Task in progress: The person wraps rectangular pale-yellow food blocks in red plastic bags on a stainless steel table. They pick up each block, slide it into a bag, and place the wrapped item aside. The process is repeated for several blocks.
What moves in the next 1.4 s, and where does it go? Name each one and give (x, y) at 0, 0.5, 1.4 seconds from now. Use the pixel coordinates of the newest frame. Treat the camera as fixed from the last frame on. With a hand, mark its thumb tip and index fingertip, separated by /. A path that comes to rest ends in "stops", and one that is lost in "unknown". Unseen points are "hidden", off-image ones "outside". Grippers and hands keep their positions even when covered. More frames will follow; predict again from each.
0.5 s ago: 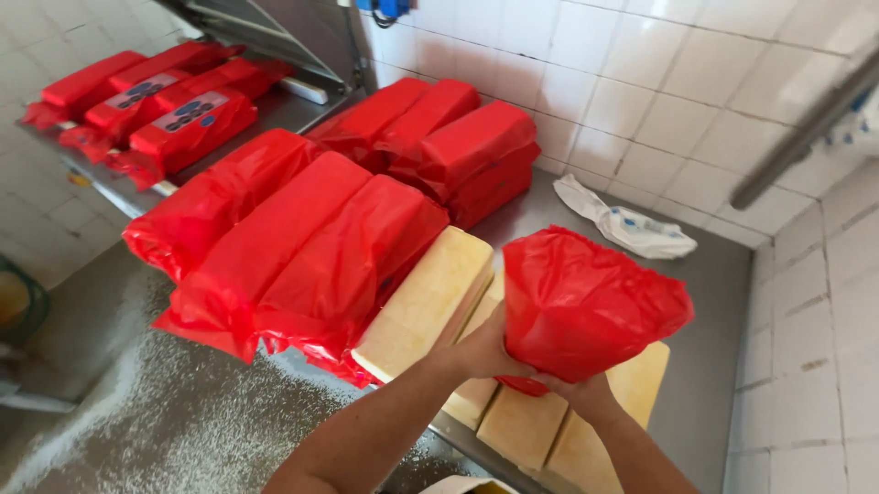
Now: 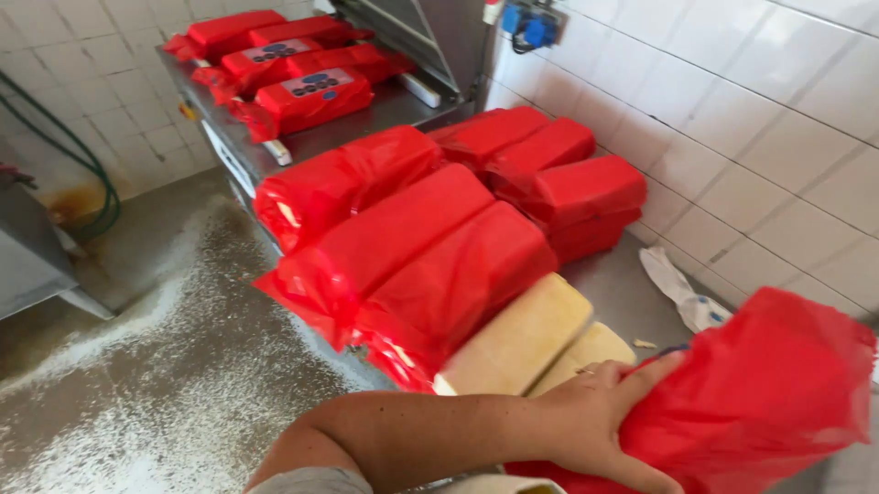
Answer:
food block in red plastic bag: (728, 412) (250, 176) (322, 161)
left hand: (668, 487)/(678, 350) (188, 223)/(230, 155) (297, 156)/(323, 141)

